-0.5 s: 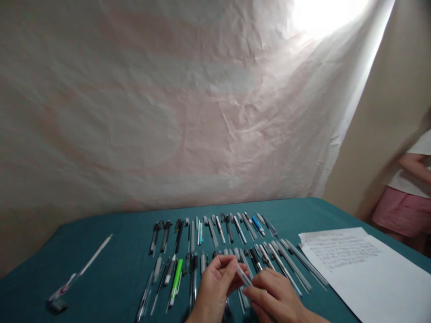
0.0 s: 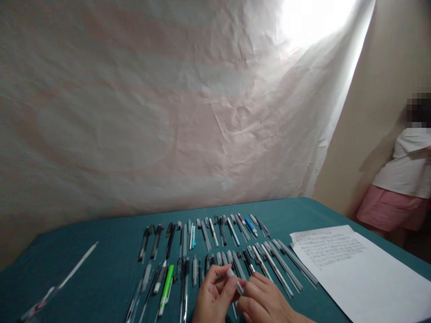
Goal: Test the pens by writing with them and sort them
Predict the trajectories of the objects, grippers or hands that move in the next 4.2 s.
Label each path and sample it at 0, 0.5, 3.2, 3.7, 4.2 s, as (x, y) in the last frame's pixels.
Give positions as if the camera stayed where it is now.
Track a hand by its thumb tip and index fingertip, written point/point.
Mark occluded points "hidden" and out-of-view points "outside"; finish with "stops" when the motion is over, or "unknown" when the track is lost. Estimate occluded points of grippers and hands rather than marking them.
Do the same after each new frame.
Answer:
translucent gray capped pen: (238, 285) (237, 277) (264, 214) (260, 210) (260, 210)
clear pen with dark grip: (264, 227) (264, 227) (264, 227) (248, 223) (231, 254)
left hand: (237, 279)/(232, 271) (234, 271)/(229, 263) unknown
right hand: (246, 308)/(241, 309) (239, 300)/(230, 290) (266, 229)/(267, 230) (250, 229)/(248, 229) (230, 266)/(232, 264)

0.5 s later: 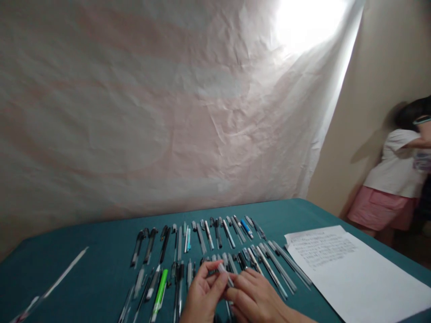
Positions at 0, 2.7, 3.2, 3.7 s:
translucent gray capped pen: (229, 281) (259, 216) (254, 213) (254, 213)
clear pen with dark grip: (259, 228) (259, 228) (243, 225) (226, 258)
right hand: (234, 304)/(225, 294) (261, 230)/(262, 232) (245, 231)/(243, 231) (225, 269)/(226, 267)

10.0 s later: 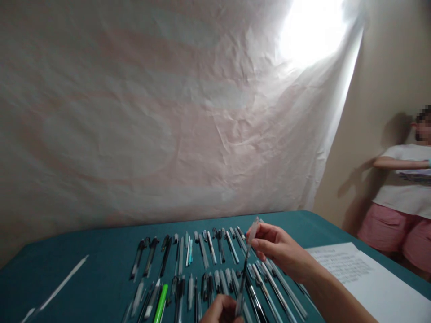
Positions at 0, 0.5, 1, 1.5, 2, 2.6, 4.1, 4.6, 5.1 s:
translucent pen cap: (254, 230) (246, 250) (243, 251) (241, 247) (243, 247) (245, 250) (244, 253) (242, 253) (241, 256)
right hand: (251, 241)/(251, 243) (245, 265)/(240, 261) (240, 266)/(239, 266) (245, 245)/(238, 249) (249, 240)/(238, 233) (251, 243)/(238, 240) (248, 242)/(243, 249) (246, 244)/(238, 246) (244, 246)/(236, 248)

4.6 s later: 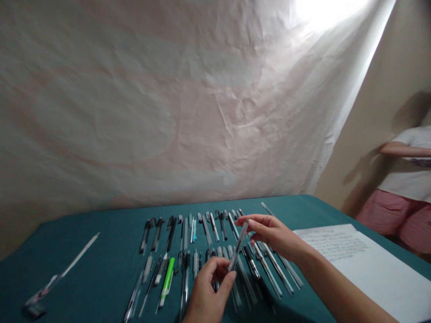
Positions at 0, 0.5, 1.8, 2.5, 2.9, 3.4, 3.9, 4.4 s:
clear pen with dark grip: (237, 249) (236, 252) (234, 250) (242, 256) (241, 257) (241, 257) (241, 258) (238, 254)
left hand: (233, 273)/(234, 269) (235, 275)/(234, 278) (230, 270)/(231, 271) (244, 299)/(247, 276) (243, 299)/(250, 284) (242, 296)/(250, 292) (242, 298)/(251, 289) (241, 289)/(247, 278)
right hand: (249, 223)/(240, 225) (246, 224)/(238, 226) (245, 222)/(235, 223) (243, 225)/(232, 226) (242, 227)/(230, 229) (241, 229)/(229, 231) (241, 229)/(230, 231) (241, 246)/(226, 237)

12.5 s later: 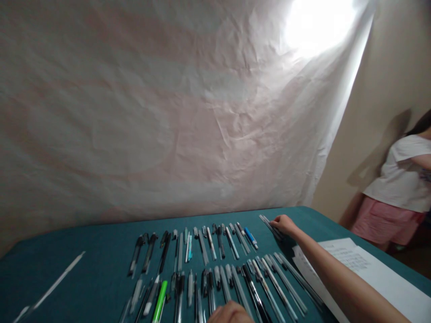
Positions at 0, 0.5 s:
right hand: (270, 222)/(274, 227) (250, 234)/(251, 229)

